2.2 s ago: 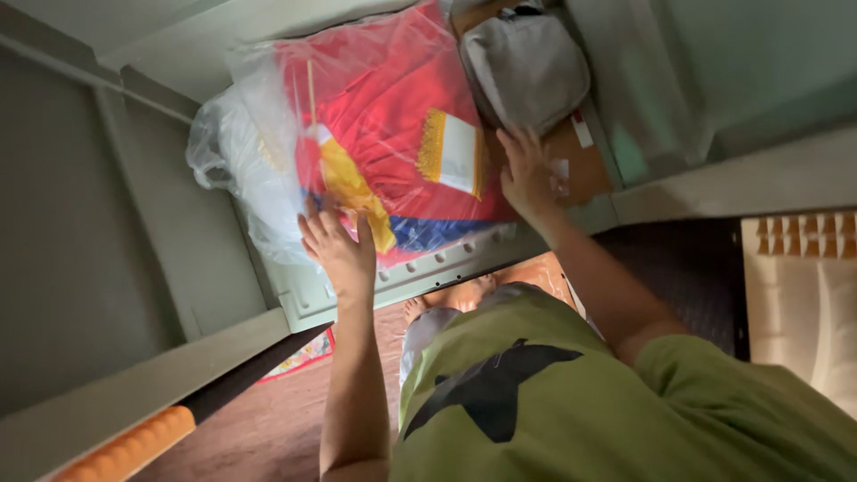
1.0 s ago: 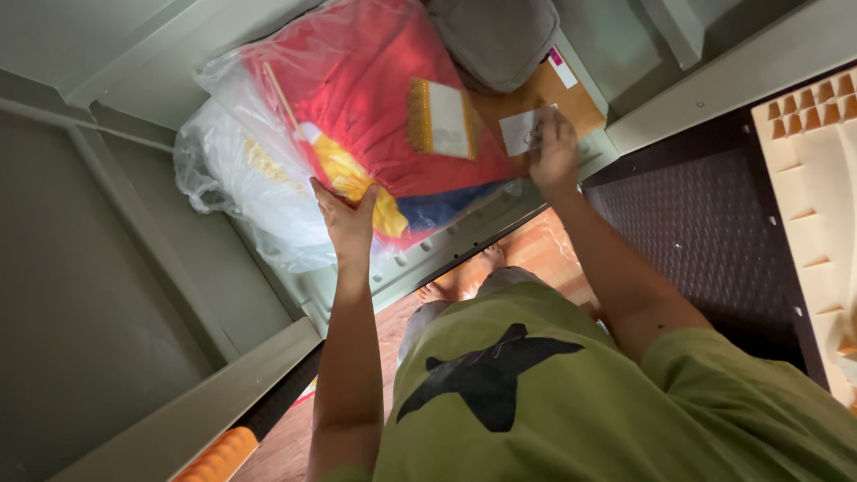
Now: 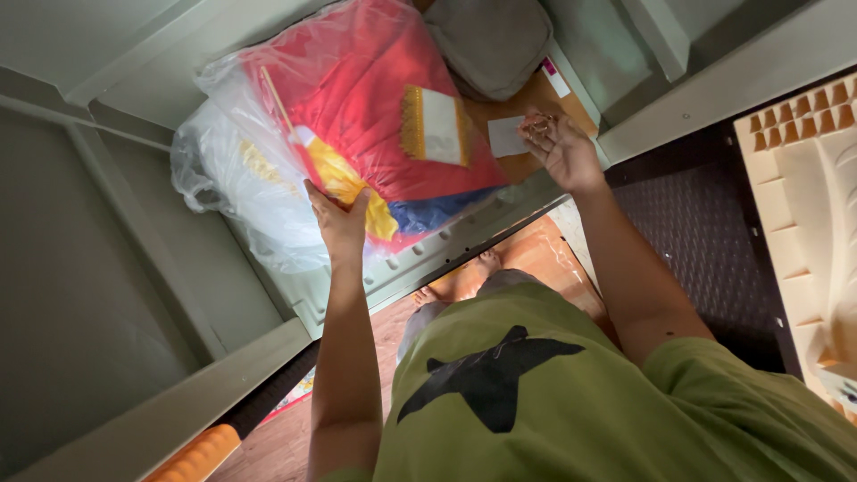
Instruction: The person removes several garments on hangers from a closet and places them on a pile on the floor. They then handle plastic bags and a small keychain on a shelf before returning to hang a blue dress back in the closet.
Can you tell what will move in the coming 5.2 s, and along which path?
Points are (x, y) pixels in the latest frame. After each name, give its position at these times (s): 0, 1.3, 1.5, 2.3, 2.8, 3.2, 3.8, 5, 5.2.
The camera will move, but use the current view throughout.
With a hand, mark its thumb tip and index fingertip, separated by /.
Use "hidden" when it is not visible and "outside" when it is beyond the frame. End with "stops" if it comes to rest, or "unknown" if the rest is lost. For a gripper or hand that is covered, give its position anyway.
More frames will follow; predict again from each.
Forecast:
red flag in clear plastic bag: (371, 125) (369, 127) (369, 126) (373, 127) (388, 100) (474, 78) (476, 77) (480, 62) (479, 63)
white plastic bag with green logo: (245, 178) (245, 178) (245, 178) (245, 178) (245, 178) (245, 178) (269, 168) (315, 182) (320, 174)
left hand: (368, 190)/(302, 180) (368, 191)/(303, 182) (368, 194)/(306, 186) (367, 191)/(303, 189) (378, 184)/(367, 181) (440, 143)/(429, 149) (301, 209)/(247, 235) (322, 215)/(309, 217) (326, 209)/(310, 223)
right hand: (563, 118)/(542, 111) (554, 105)/(530, 112) (550, 102)/(533, 106) (481, 95)/(490, 88) (478, 79)/(496, 65) (501, 59)/(521, 9) (462, 96)/(468, 49) (475, 109)/(466, 62) (455, 123)/(453, 93)

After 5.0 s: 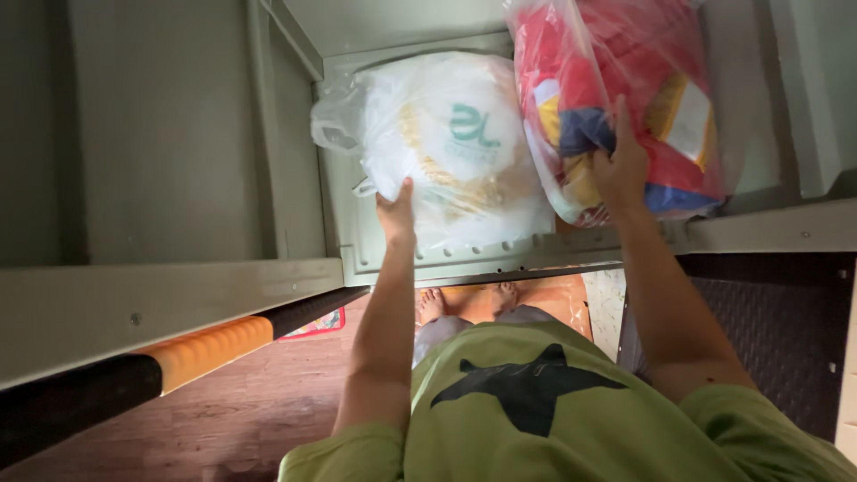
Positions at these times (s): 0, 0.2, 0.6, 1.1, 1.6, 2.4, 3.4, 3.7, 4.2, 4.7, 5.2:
white plastic bag with green logo: (445, 145) (441, 141) (434, 140) (439, 135) (431, 129) (438, 150) stops
left hand: (407, 180)/(391, 177) (409, 176)/(386, 183) (414, 181)/(359, 159) (423, 170)/(389, 147) (424, 140)/(394, 111) outside unknown
right hand: (603, 146)/(618, 100) (576, 151)/(587, 123) (529, 177)/(546, 131) (488, 169)/(512, 121) (443, 195)/(449, 149) outside unknown

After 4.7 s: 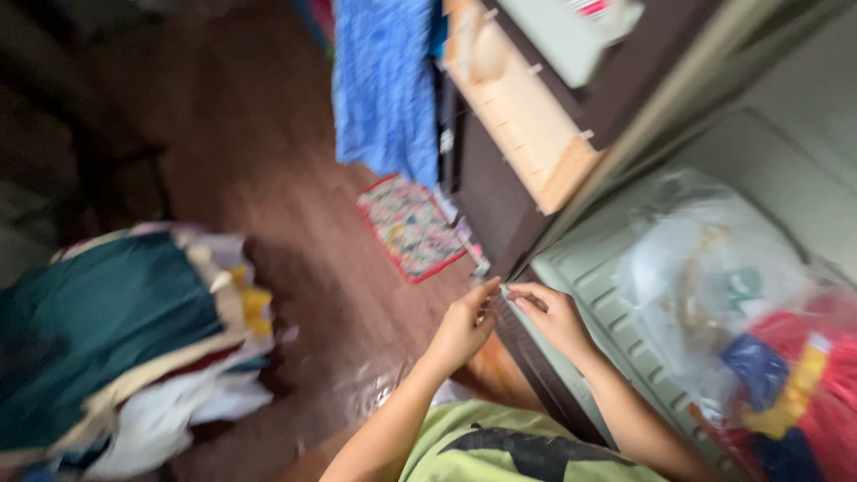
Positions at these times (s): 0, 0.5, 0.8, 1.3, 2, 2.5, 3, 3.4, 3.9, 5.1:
blue floral dress on black hanger: (386, 87) (386, 87) (386, 87) (386, 87) (386, 87) (386, 87) (426, 47) (425, 42) (400, 27) (420, 245)
left hand: (495, 312)/(497, 278) (344, 313)/(342, 285) (205, 322)/(202, 297) (122, 344)/(126, 340) (231, 138)/(234, 134) outside outside outside outside (392, 157)/(392, 169)
right hand: (518, 303)/(509, 287) (380, 288)/(367, 281) (258, 293)/(240, 291) (129, 302)/(125, 302) (285, 120)/(281, 114) (361, 42)/(364, 36) (377, 6)/(381, 1) (388, 5)/outside (411, 11)/(444, 3) (345, 176)/(369, 180)

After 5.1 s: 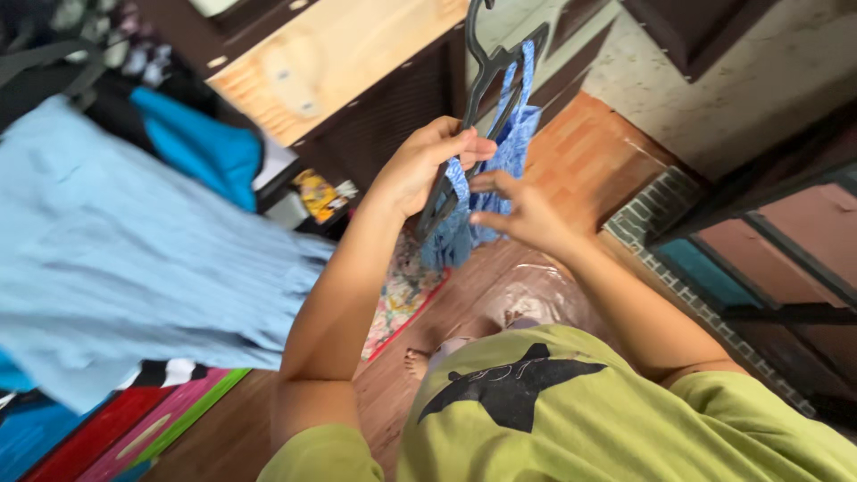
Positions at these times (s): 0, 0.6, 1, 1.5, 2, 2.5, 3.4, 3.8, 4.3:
blue floral dress on black hanger: (485, 181) (629, 172) (666, 146) (648, 61) outside outside outside outside outside
left hand: (470, 132)/(475, 140) (649, 50)/(642, 55) (713, 20)/(700, 30) outside outside outside outside outside outside
right hand: (472, 218)/(474, 187) (676, 103)/(667, 92) (767, 76)/(754, 69) outside outside outside outside outside outside

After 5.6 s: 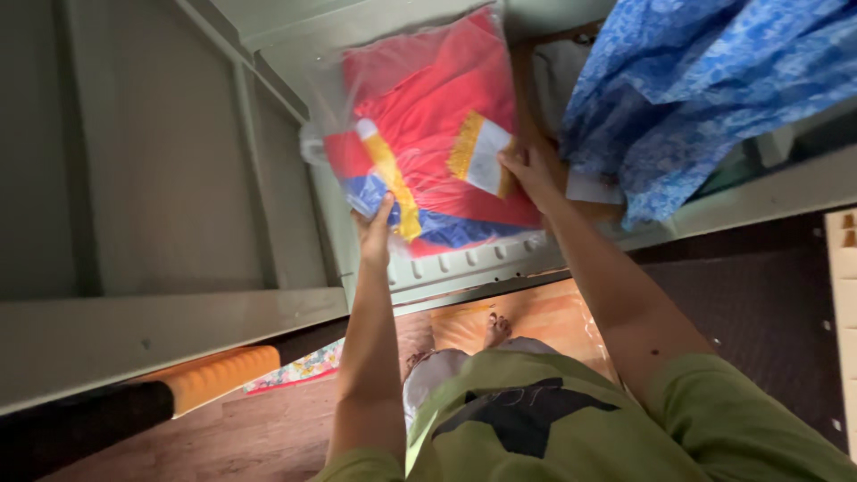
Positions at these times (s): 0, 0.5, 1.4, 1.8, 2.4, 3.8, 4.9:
red flag in clear plastic bag: (428, 141) (445, 161) (533, 402) (520, 405) (568, 344) (527, 320) (527, 320)
white plastic bag with green logo: (319, 145) (318, 135) (551, 342) (540, 373) (588, 320) (537, 288) (537, 288)
large brown envelope: (549, 147) (549, 147) (549, 147) (549, 147) (549, 147) (549, 147) (499, 164)
left hand: (388, 197)/(366, 189) (389, 200)/(370, 201) (481, 427)/(489, 386) (488, 400)/(496, 376) (539, 339)/(544, 321) (478, 254)/(481, 237) (447, 187)/(444, 185)
right hand: (501, 158)/(516, 144) (522, 190)/(509, 196) (503, 439)/(489, 421) (506, 451)/(512, 445) (514, 420)/(519, 412) (519, 140)/(546, 106) (636, 180)/(647, 152)

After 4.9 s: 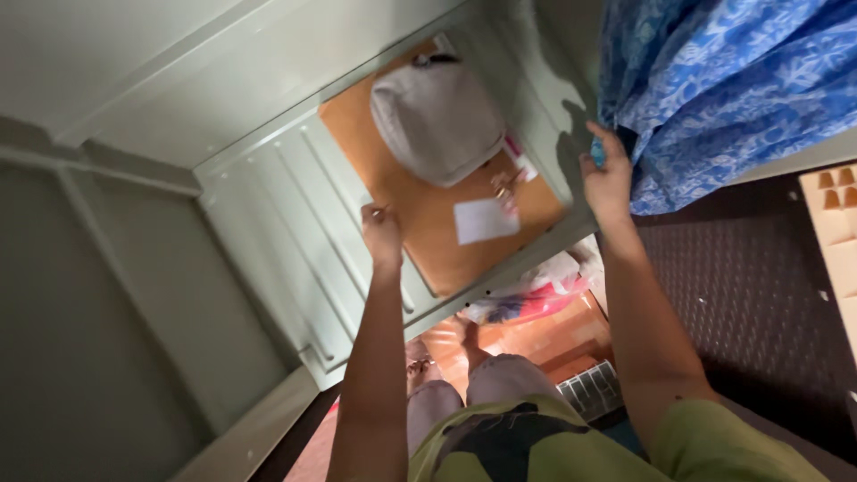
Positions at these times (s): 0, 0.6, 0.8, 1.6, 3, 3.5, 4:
small pink keychain: (505, 191) (505, 191) (505, 191) (404, 307) (506, 226) stops
large brown envelope: (435, 181) (352, 257) (344, 260) (344, 260) (356, 258) (350, 255) (335, 270)
grey fabric pouch: (437, 118) (368, 188) (376, 177) (511, 136) stops
small white card: (485, 220) (485, 220) (485, 220) (405, 294) (494, 228) (501, 229) (517, 228)
left hand: (387, 209)/(382, 207) (342, 280)/(339, 277) (391, 292)/(356, 278) (394, 295)/(376, 275) (455, 249)/(431, 227) (423, 254)/(407, 232) (414, 251)/(369, 234)
right hand: (587, 156)/(591, 124) (413, 210)/(431, 203) (415, 174)/(420, 170) (433, 287)/(417, 282) (501, 220)/(503, 211) (507, 232)/(503, 213) (411, 264)/(412, 258)

